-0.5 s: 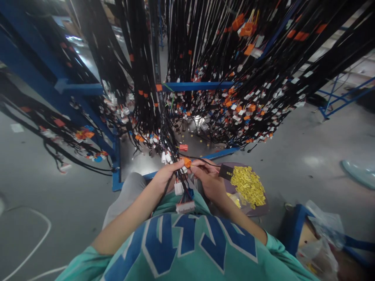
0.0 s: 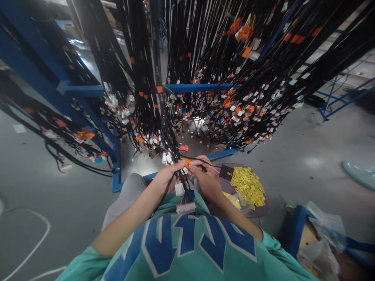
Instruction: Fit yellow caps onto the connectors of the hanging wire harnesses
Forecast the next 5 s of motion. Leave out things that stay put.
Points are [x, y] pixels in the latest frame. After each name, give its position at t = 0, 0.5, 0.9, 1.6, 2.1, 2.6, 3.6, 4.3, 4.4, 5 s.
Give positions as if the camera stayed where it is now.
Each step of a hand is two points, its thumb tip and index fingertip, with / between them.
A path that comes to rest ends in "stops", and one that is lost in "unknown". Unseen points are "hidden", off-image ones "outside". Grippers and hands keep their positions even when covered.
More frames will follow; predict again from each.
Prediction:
black wire harness with connectors: [179, 169] [179, 169] [180, 170] [174, 161] [177, 165] stops
left hand: [185, 161]/[190, 161] [186, 163]/[189, 163] [189, 165]/[191, 167] [177, 152]/[182, 150] [184, 161]/[186, 160] [186, 168]/[190, 164] [186, 163]/[190, 156] [189, 166]/[188, 163] stops
right hand: [190, 165]/[190, 167] [188, 167]/[193, 165] [189, 170]/[192, 165] [191, 179]/[190, 166] [193, 158]/[189, 161] [191, 154]/[185, 163] unknown

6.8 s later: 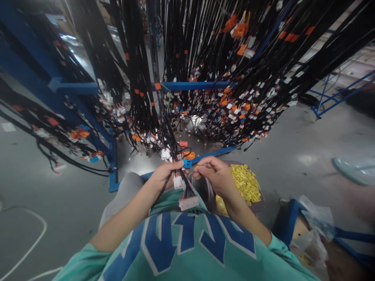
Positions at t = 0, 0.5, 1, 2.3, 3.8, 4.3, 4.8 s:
black wire harness with connectors: [176, 163] [177, 163] [178, 162] [179, 164] [174, 163] [167, 162] [169, 160]
left hand: [186, 164]/[187, 162] [186, 163]/[189, 160] [186, 162]/[190, 157] [188, 166]/[188, 162] [185, 176]/[181, 174] [175, 177]/[177, 171] [164, 172]/[164, 158]
right hand: [198, 168]/[198, 167] [197, 166]/[198, 167] [196, 168]/[194, 166] [193, 165]/[192, 168] [191, 146]/[190, 144] [167, 143]/[169, 147] [172, 148]/[167, 147]

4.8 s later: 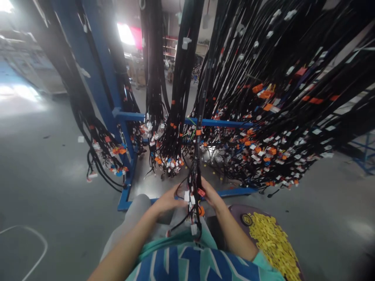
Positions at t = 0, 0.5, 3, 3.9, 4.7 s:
black wire harness with connectors: hidden hidden hidden [178, 138] [181, 155]
left hand: [189, 204]/[188, 188] [195, 216]/[200, 198] [175, 197]/[174, 194] [182, 144]/[181, 138] [187, 156]/[185, 157]
right hand: [200, 180]/[192, 177] [195, 189]/[198, 182] unknown

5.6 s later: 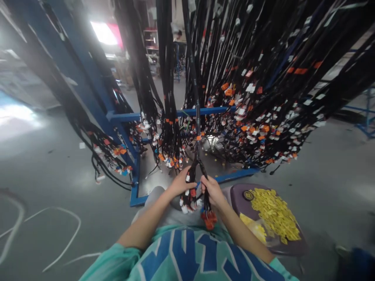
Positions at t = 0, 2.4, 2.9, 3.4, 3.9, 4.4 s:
left hand: [197, 185]/[195, 167] [202, 164]/[219, 166] [206, 164]/[222, 164] [206, 174]/[215, 184] [189, 168]/[198, 175] [181, 171]/[196, 177]
right hand: [201, 176]/[202, 182] [203, 163]/[202, 161] unknown

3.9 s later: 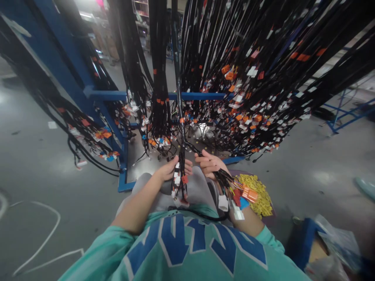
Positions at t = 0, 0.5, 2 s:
black wire harness with connectors: [187, 160] [185, 157] [197, 167]
left hand: [181, 154]/[190, 162] [173, 158]/[188, 164] [198, 165]/[202, 163]
right hand: [202, 152]/[197, 155] [201, 139]/[197, 141] [205, 163]/[201, 161]

